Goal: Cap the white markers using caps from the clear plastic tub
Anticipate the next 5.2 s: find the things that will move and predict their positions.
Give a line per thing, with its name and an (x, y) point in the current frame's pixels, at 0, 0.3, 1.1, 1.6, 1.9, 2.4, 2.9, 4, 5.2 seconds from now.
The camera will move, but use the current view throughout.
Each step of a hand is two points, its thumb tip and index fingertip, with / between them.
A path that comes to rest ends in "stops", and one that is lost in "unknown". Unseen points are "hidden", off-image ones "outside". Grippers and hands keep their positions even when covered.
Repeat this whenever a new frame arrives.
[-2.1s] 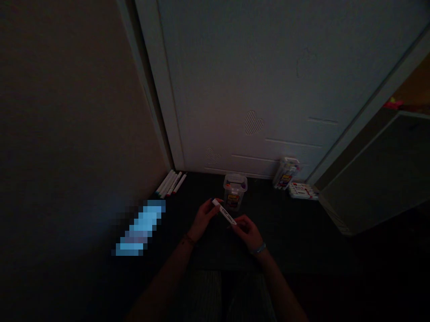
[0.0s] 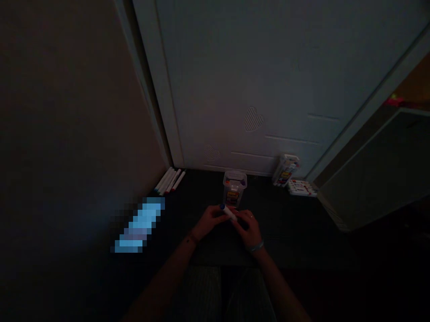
white marker with blue end: (229, 213) (237, 219) (238, 217) (236, 214) (233, 209) (235, 211) (234, 209) (233, 213) (244, 173)
left hand: (229, 217)/(233, 209) (238, 220)/(241, 214) (238, 220)/(240, 214) (239, 220)/(238, 215) (235, 211)/(242, 208) (233, 211)/(237, 203) (235, 214)/(238, 203) (235, 217)/(235, 212) (233, 207)/(228, 192)
right hand: (234, 222)/(233, 214) (236, 219)/(235, 213) (235, 221)/(232, 215) (234, 222)/(234, 216) (232, 224)/(231, 216) (230, 227)/(227, 223) (230, 227)/(228, 226) (241, 212)/(240, 203) (253, 170)/(253, 162)

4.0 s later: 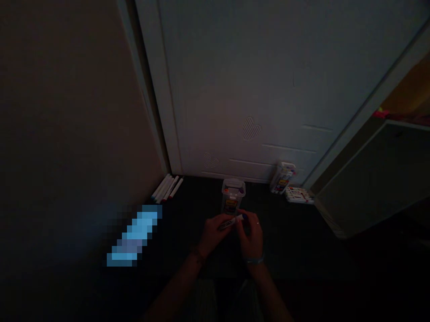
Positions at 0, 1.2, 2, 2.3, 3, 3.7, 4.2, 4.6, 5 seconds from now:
white marker with blue end: (231, 222) (243, 182) hidden hidden hidden hidden hidden hidden hidden
left hand: (233, 226)/(234, 221) (231, 216)/(227, 200) stops
right hand: (240, 222)/(238, 212) (251, 180)/(251, 171) (242, 188)/(240, 182) (240, 188)/(238, 185) (238, 191)/(236, 187) (244, 207)/(243, 198) (241, 213)/(238, 201) stops

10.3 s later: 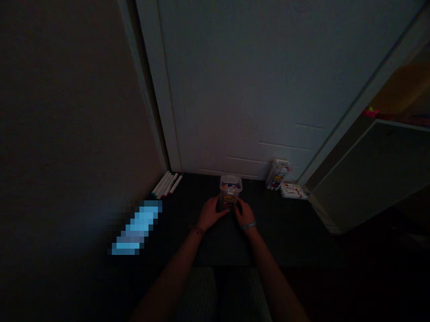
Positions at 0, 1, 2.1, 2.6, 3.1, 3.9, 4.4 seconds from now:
left hand: (228, 211)/(225, 197) (228, 211)/(225, 197) (227, 211)/(224, 197) (227, 211)/(222, 192) (227, 212)/(222, 194) (195, 199)/(193, 187) (189, 191)/(186, 185)

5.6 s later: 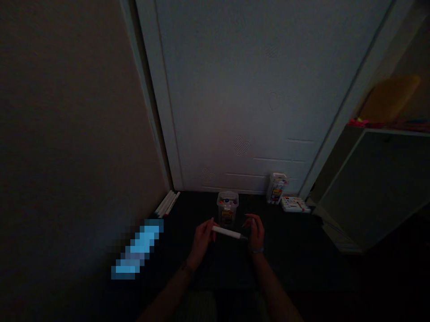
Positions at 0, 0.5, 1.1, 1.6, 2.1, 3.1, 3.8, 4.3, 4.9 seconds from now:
white marker with red end: (227, 233) (222, 224) (223, 223) stops
left hand: (214, 220)/(219, 230) (211, 217)/(217, 223) (215, 221)/(217, 223) (218, 224)/(220, 225) (215, 222)/(220, 222) (212, 221)/(213, 220) stops
right hand: (255, 221)/(248, 216) (235, 228)/(232, 223) (238, 223)/(235, 225) (242, 219)/(239, 220) (242, 219)/(238, 221) (240, 221)/(239, 221) (239, 221)/(241, 228) (243, 220)/(244, 230) (243, 219)/(242, 228)

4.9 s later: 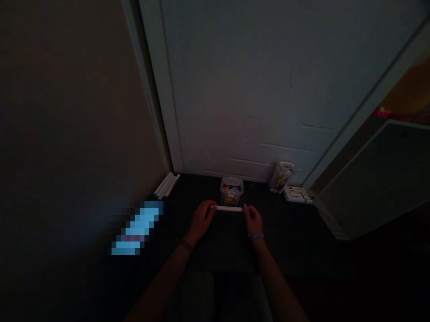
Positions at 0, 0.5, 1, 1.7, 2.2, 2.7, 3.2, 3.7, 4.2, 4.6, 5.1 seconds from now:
white marker with red end: (229, 208) (230, 210) (231, 212) (218, 212) (219, 215) (226, 226) (226, 225) (226, 225) (228, 223) (232, 218) (234, 219)
left hand: (215, 207)/(218, 207) (217, 209)/(218, 208) (218, 210)/(221, 212) (207, 204)/(212, 203) (215, 198)/(217, 193) (229, 206)/(228, 203) (228, 209)/(229, 205) (228, 209)/(230, 205) (229, 212)/(230, 201) (232, 220)/(235, 214) (236, 225)/(238, 218)
right hand: (246, 207)/(244, 215) (246, 207)/(245, 217) (247, 207)/(245, 218) (232, 218)/(232, 223) (223, 229)/(220, 226) (225, 229)/(219, 232) (224, 230)/(219, 231) (224, 230)/(220, 232) (225, 228)/(223, 229) (229, 225)/(227, 217) (229, 226)/(229, 217)

